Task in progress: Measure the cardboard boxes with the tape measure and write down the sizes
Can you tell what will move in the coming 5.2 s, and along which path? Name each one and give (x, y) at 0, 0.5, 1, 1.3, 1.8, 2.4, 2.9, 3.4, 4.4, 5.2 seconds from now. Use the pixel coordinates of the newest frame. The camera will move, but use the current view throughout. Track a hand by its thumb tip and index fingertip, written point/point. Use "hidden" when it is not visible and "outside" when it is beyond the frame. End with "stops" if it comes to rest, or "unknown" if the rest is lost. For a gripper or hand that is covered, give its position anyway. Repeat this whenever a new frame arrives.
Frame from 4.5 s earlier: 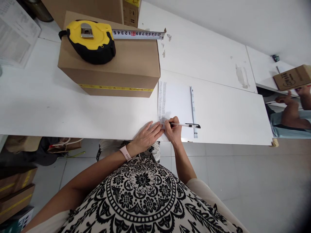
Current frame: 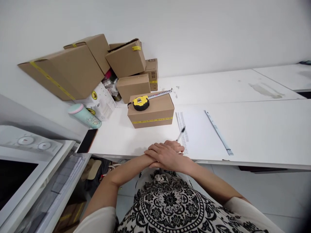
yellow and black tape measure: (141, 103) (141, 103) (141, 103) (141, 103) (142, 102) (135, 103) (118, 106) (121, 106) (112, 109) (110, 109)
left hand: (163, 148)/(162, 141) (173, 150)/(173, 142) (176, 135)/(177, 128) (173, 126)/(172, 123) (147, 108)/(137, 97) (139, 96)/(134, 100) (122, 99)/(118, 103) (125, 98)/(120, 103) (113, 102)/(112, 106) (112, 102)/(110, 107)

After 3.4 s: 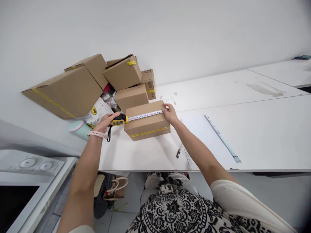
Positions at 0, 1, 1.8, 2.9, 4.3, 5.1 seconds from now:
yellow and black tape measure: (119, 120) (110, 124) (109, 124) (114, 145) (176, 159) (129, 146)
left hand: (122, 112)/(119, 117) (112, 117)/(111, 121) (110, 117)/(110, 122) (116, 142)/(118, 140) (170, 147)/(183, 160) (129, 148)/(128, 140)
right hand: (163, 109)/(162, 105) (160, 110)/(163, 105) (160, 111)/(161, 106) (164, 100)/(164, 97) (155, 104)/(156, 104) (171, 130)/(168, 124)

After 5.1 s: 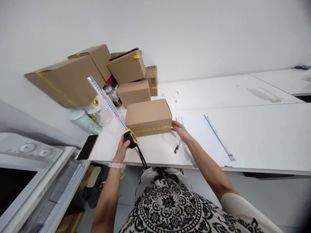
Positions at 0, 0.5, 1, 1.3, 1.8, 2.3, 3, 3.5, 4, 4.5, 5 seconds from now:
yellow and black tape measure: (130, 138) (121, 134) (170, 178) (171, 185) (176, 191) (174, 180) (170, 152) (170, 169) (172, 162) (168, 162) (168, 158)
cardboard box with yellow tape stripe: (149, 118) (152, 127) (149, 126) (149, 126) (149, 126) (149, 126) (150, 123) (149, 127) (150, 125) (148, 124) (150, 121)
left hand: (130, 140)/(129, 133) (113, 134)/(121, 123) (162, 162)/(178, 171) (166, 166)/(183, 181) (168, 174)/(185, 188) (168, 162)/(184, 172) (164, 141)/(170, 135) (165, 167)/(170, 146) (172, 163)/(174, 140) (168, 162)/(171, 140) (169, 158)/(171, 138)
right hand: (172, 127)/(169, 121) (171, 118)/(172, 111) (173, 98)/(169, 97) (164, 102)/(163, 105) (163, 107)/(163, 106) (162, 107)/(163, 106) (164, 106)/(163, 106) (169, 110)/(167, 108) (170, 107)/(169, 105) (170, 107)/(169, 105) (170, 105)/(169, 103)

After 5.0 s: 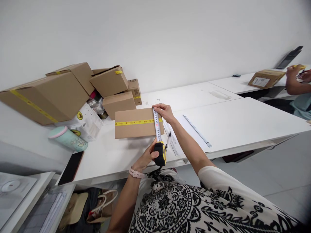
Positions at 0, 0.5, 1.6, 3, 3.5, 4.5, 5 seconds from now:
yellow and black tape measure: (159, 153) (158, 135) (118, 131) (132, 119) stops
cardboard box with yellow tape stripe: (138, 124) (139, 119) (143, 116) (141, 120) stops
black and clear pen: (168, 140) (168, 140) (168, 140) (168, 140) (168, 138) (186, 135) (190, 135)
left hand: (159, 152)/(159, 136) (161, 132)/(154, 120) (119, 131)/(117, 125) (135, 123)/(134, 114) (166, 150)/(167, 143) (177, 157)/(180, 148) (176, 157)/(179, 150)
right hand: (154, 108)/(153, 107) (158, 95)/(155, 97) (161, 128)/(160, 122) (159, 114)/(158, 110) (168, 144)/(166, 144) (185, 132)/(181, 136) (180, 138)/(181, 141)

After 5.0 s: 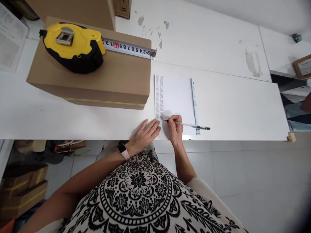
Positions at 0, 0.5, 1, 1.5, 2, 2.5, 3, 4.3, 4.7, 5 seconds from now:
black and clear pen: (187, 124) (182, 126) (179, 128) (179, 128) (181, 127) stops
right hand: (170, 118)/(168, 119) (165, 119)/(167, 123) (163, 121)/(167, 124) (163, 121)/(167, 125) (164, 121)/(168, 125) stops

